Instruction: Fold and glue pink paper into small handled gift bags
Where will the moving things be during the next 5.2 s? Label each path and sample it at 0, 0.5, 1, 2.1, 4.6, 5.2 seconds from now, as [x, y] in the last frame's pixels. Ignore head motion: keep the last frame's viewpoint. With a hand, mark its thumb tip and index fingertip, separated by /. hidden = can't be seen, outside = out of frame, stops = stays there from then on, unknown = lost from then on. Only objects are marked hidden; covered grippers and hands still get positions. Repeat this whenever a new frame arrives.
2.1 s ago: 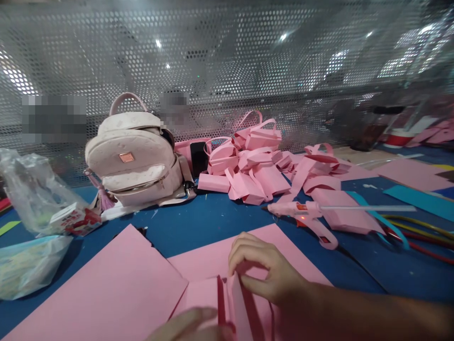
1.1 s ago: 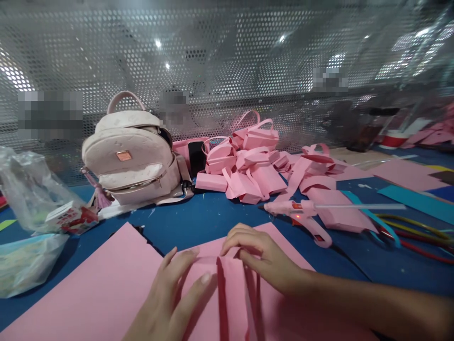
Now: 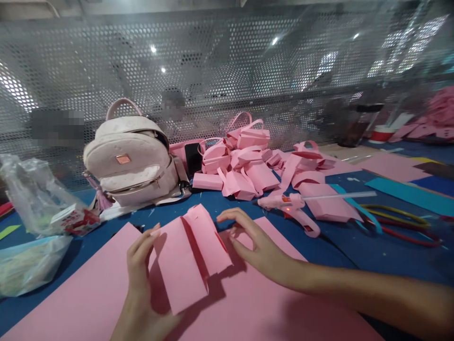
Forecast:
small pink paper gift bag: [192, 258] [195, 259] [196, 258] [190, 250] [202, 266] [199, 262]
left hand: [192, 284]/[157, 233] [185, 278]/[162, 230] [189, 279]/[166, 229] [180, 264]/[164, 227] [181, 282]/[168, 263] [189, 280]/[160, 238]
right hand: [234, 239]/[218, 224] [240, 268]/[233, 270] [231, 253]/[228, 266] [232, 280]/[227, 285] [223, 271]/[216, 263] [219, 275]/[218, 270]

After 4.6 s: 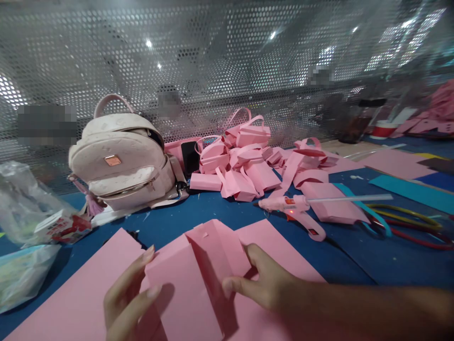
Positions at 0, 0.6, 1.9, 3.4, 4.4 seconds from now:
small pink paper gift bag: [199, 282] [196, 278] [185, 262] [217, 288] [218, 289]
left hand: [174, 306]/[159, 283] [184, 301]/[151, 251] [181, 289]/[149, 243] [200, 334]/[187, 280] [188, 297]/[180, 256]
right hand: [222, 286]/[215, 276] [218, 291]/[217, 285] [216, 280]/[215, 282] [223, 247]/[228, 257] [221, 247]/[230, 255]

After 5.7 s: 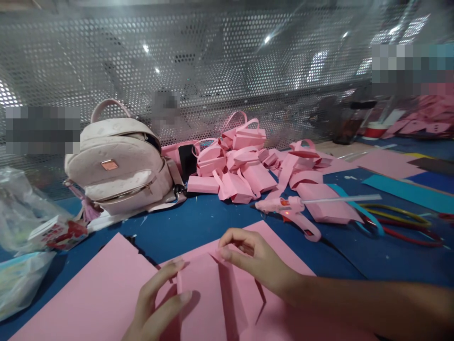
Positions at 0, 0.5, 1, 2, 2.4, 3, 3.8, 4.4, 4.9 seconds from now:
small pink paper gift bag: [216, 294] [216, 292] [217, 296] [216, 302] [215, 302] [216, 301] [218, 301] [204, 287] [188, 274]
right hand: [215, 251]/[222, 255] [218, 248]/[223, 256] [218, 250]/[225, 259] [218, 252]/[216, 259] [217, 248]/[222, 266] [216, 251]/[220, 250] [214, 258]/[225, 261] [220, 244]/[212, 233] [215, 303]/[209, 273]

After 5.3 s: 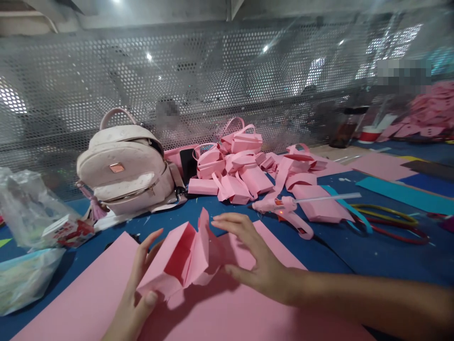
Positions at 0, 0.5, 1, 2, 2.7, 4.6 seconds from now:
small pink paper gift bag: [181, 258] [198, 286] [198, 285] [197, 288] [204, 225] [202, 193]
large pink paper sheet: [96, 298] [96, 298] [96, 298] [96, 298] [96, 298] [142, 303]
left hand: [152, 284]/[158, 232] outside/[169, 244] outside/[188, 261] unknown
right hand: [221, 265]/[211, 226] [231, 310]/[196, 297] [239, 316]/[208, 277] [233, 288]/[236, 268] [198, 188]/[189, 194] unknown

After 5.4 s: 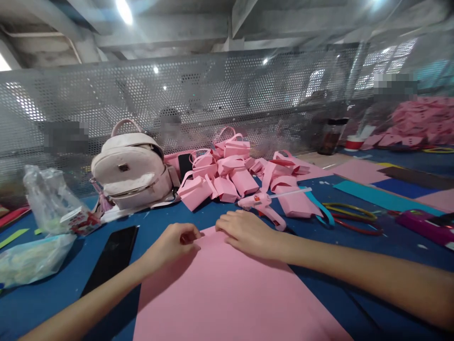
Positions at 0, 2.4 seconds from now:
large pink paper sheet: [227, 294] [201, 251]
left hand: [199, 246]/[199, 244] [179, 248]/[187, 246]
right hand: [228, 236]/[221, 235] [224, 251]/[209, 230]

